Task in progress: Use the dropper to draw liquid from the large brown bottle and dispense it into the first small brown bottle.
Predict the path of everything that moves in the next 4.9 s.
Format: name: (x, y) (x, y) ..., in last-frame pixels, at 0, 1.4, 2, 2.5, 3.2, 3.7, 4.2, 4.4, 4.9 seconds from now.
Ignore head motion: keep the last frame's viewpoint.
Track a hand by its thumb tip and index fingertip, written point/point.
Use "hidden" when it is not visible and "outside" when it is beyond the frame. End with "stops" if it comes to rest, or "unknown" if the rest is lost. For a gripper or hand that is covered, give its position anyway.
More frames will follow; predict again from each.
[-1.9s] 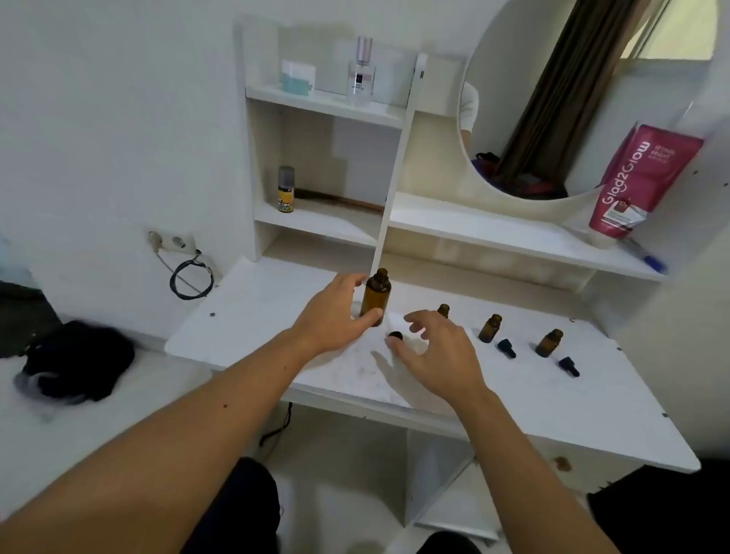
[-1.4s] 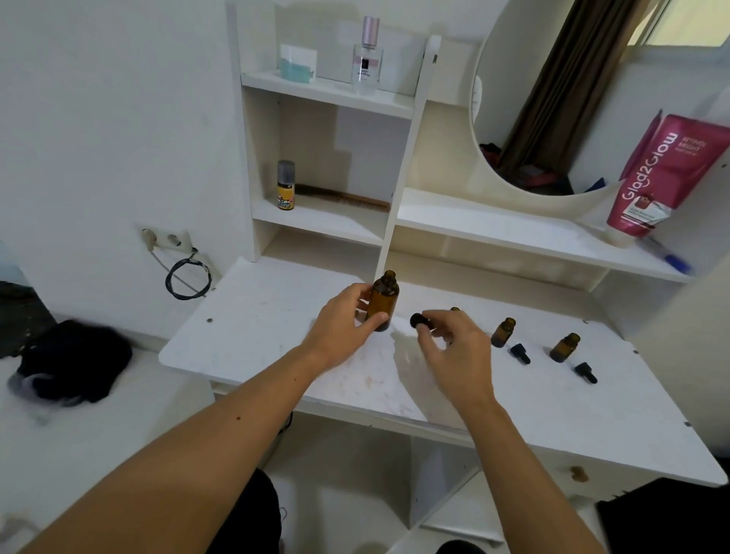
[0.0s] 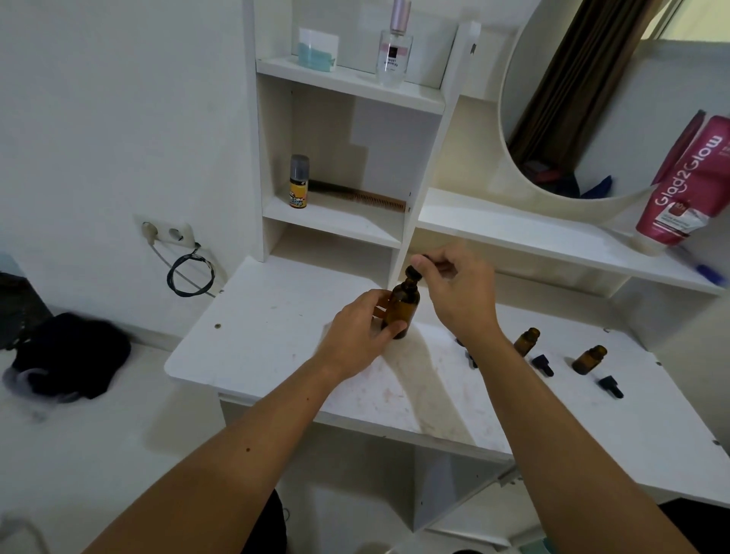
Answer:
large glass dropper with black cap: (413, 273) (519, 281) (504, 296) (491, 304) (497, 261) (444, 241) (415, 274) (414, 274) (429, 251)
small brown glass bottle: (486, 332) (486, 332) (478, 327) (474, 326) (469, 332) stops
left hand: (404, 321)/(390, 295) (461, 347)/(448, 323) (473, 332)/(469, 318) (471, 334)/(469, 320) (447, 349)/(435, 321) (401, 331)/(382, 300) (401, 324)/(388, 301) (402, 323)/(389, 300) (403, 325)/(380, 299)
right hand: (417, 256)/(418, 261) (532, 267)/(528, 262) (512, 284)/(510, 287) (496, 291)/(495, 299) (509, 245)/(505, 245) (455, 225)/(454, 225) (419, 259)/(418, 264) (418, 261)/(417, 267) (434, 236)/(435, 235)

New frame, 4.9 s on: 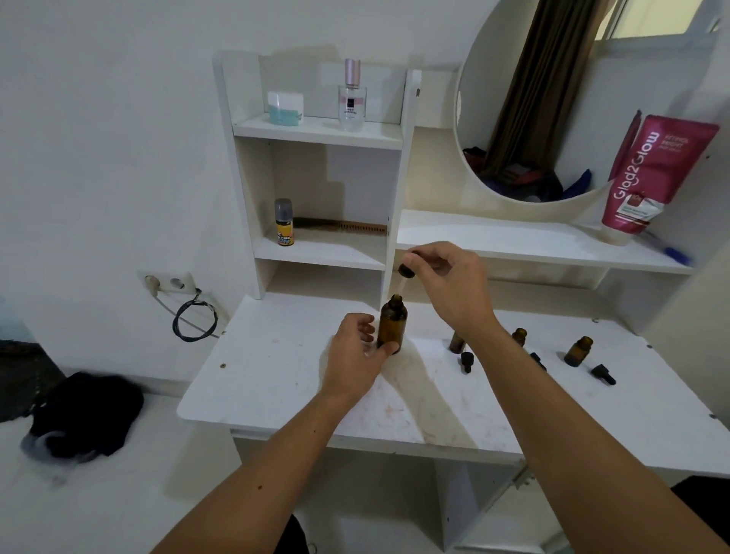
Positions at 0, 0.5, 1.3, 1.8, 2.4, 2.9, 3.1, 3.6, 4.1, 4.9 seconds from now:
large glass dropper with black cap: (406, 271) (479, 271) (477, 308) (471, 311) (474, 306) (464, 270) (436, 262) (420, 255) (417, 257) (396, 301)
left hand: (396, 342)/(372, 320) (455, 361)/(437, 341) (466, 342)/(458, 328) (462, 341)/(456, 329) (465, 343)/(453, 321) (421, 360)/(410, 342) (395, 352)/(381, 334) (396, 342)/(380, 319) stops
right hand: (409, 257)/(410, 255) (485, 257)/(485, 253) (481, 297)/(480, 300) (472, 299)/(473, 305) (477, 294)/(478, 294) (469, 257)/(470, 254) (443, 249)/(444, 247) (424, 240)/(426, 238) (421, 241)/(424, 238) (396, 286)/(400, 290)

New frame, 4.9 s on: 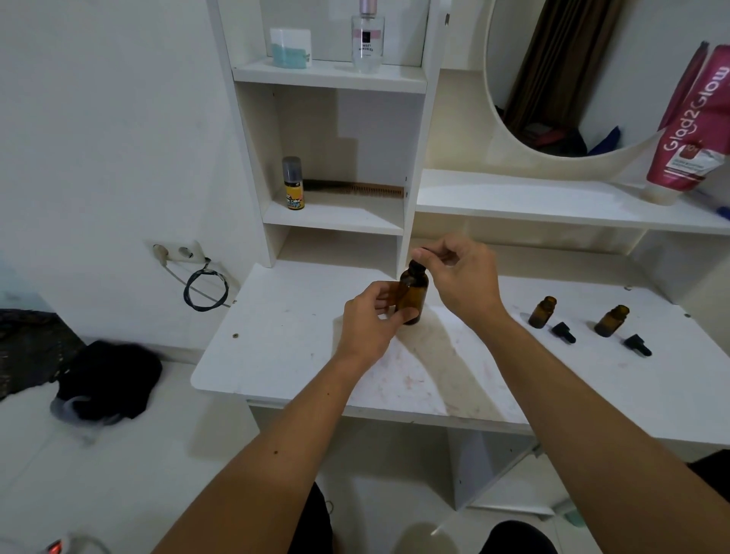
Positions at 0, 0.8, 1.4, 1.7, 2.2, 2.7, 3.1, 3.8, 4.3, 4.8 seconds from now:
large glass dropper with black cap: (416, 267) (460, 221) (534, 254) (515, 265) (495, 277) (493, 275) (497, 242) (444, 225) (416, 269) (417, 262)
left hand: (413, 308)/(397, 284) (415, 318)/(386, 295) (480, 322)/(465, 295) (489, 310)/(475, 289) (485, 308)/(478, 296) (486, 312)/(472, 288) (459, 336)/(449, 307) (422, 317)/(396, 286) (414, 311)/(397, 288) (417, 314)/(391, 288)
right hand: (417, 252)/(421, 256) (467, 206)/(469, 202) (545, 240)/(544, 234) (522, 252)/(522, 250) (499, 264)/(497, 268) (495, 262)/(493, 265) (502, 225)/(506, 223) (451, 208)/(454, 206) (418, 252)/(419, 248) (436, 256)/(443, 244)

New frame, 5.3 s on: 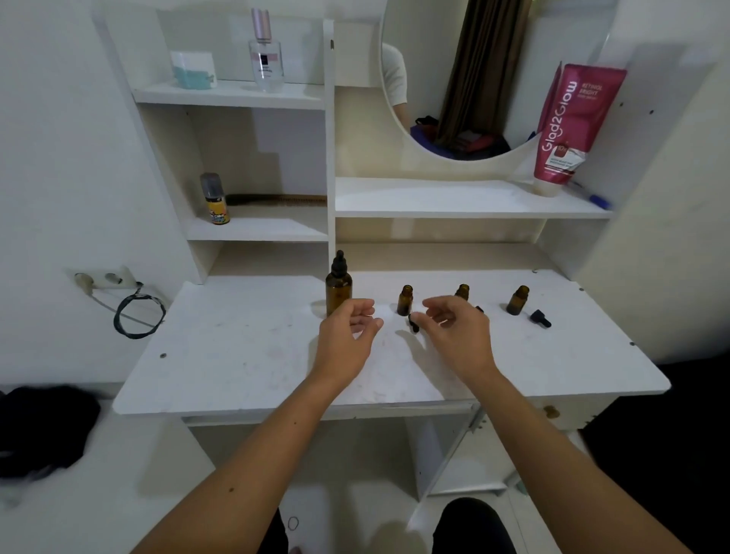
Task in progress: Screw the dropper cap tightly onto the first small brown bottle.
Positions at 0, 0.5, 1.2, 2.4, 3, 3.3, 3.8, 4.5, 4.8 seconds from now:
small black dropper cap: (414, 324) (419, 318) (428, 281) (405, 286) stops
left hand: (380, 319)/(370, 302) (399, 306)/(390, 287) (406, 307)/(399, 292) (407, 308)/(403, 292) (404, 309)/(402, 292) (404, 310)/(402, 293) (405, 308)/(401, 292) (407, 313)/(391, 288) (369, 322)/(355, 310)
right hand: (414, 314)/(426, 303) (425, 319)/(425, 320) (440, 281)/(436, 271) (404, 289)/(406, 275) (402, 287)/(410, 282) (400, 288)/(408, 280) (408, 291)/(403, 283) (403, 289)/(412, 272) (373, 271)/(380, 255)

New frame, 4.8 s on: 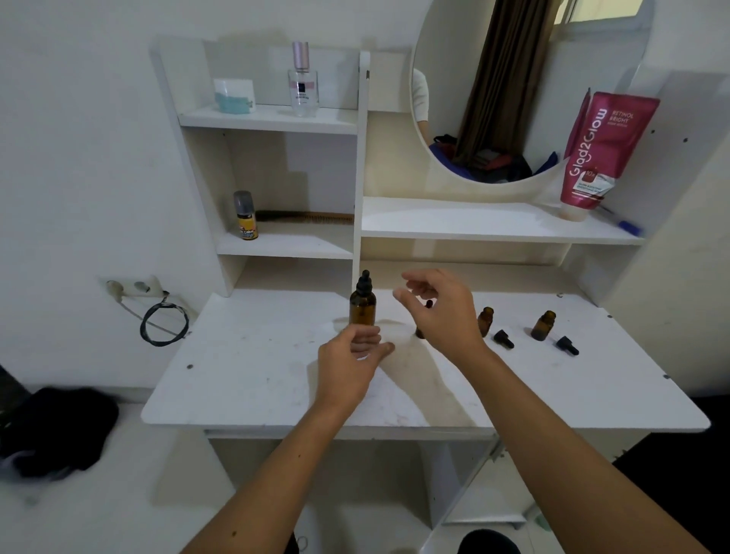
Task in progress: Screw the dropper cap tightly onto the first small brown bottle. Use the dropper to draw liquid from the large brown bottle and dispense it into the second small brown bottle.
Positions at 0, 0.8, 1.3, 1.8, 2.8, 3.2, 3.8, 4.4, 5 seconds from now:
large glass dropper with black cap: (364, 283) (364, 285) (375, 250) (476, 257) (506, 287) (498, 292) (499, 285) (471, 258) (384, 243)
left hand: (392, 342)/(378, 330) (368, 327)/(351, 306) (371, 325)/(350, 304) (396, 346)/(371, 325) (491, 329)/(480, 309) (488, 326)/(481, 312) (491, 328)/(477, 308) (441, 355)/(435, 337) (371, 331)/(345, 304)
right hand: (398, 291)/(405, 276) (365, 276)/(368, 278) (380, 243)/(382, 238) (487, 248)/(486, 244) (514, 280)/(514, 278) (504, 281)/(505, 283) (508, 279)/(508, 279) (482, 249)/(482, 245) (392, 234)/(393, 229)

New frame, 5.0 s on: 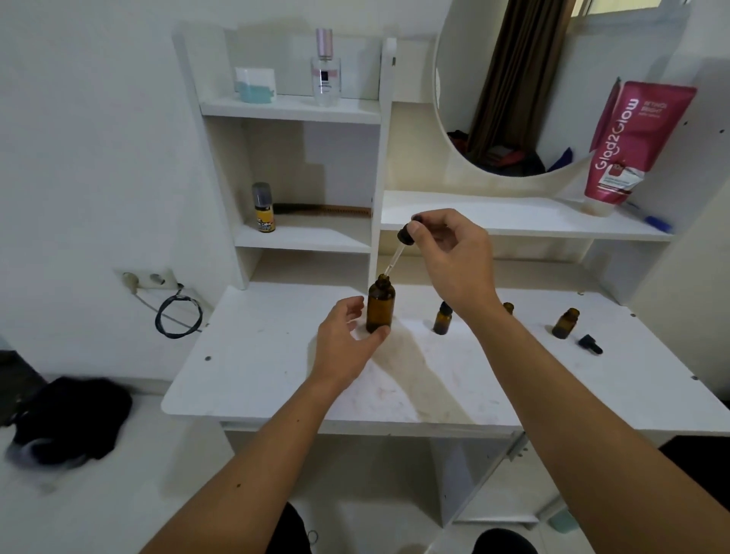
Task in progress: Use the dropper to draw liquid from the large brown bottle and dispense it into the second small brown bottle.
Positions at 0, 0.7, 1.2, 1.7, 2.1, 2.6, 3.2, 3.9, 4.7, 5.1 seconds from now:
large glass dropper with black cap: (406, 235) (386, 273) (393, 251) (445, 235) (534, 263) (551, 270) (521, 286) (530, 275) (439, 229) (407, 239)
left hand: (390, 326)/(363, 298) (387, 321)/(369, 300) (390, 321)/(365, 297) (401, 333)/(370, 313) (476, 347)/(456, 324) (510, 330)/(490, 301) (508, 321)/(501, 308) (512, 326)/(499, 307) (401, 340)/(388, 325) (396, 320)/(367, 297)
right hand: (415, 226)/(416, 221) (391, 261)/(389, 261) (401, 244)/(399, 237) (459, 228)/(456, 221) (550, 257)/(547, 249) (565, 265)/(563, 260) (528, 276)/(527, 278) (537, 267)/(536, 265) (451, 218)/(449, 215) (415, 231)/(416, 226)

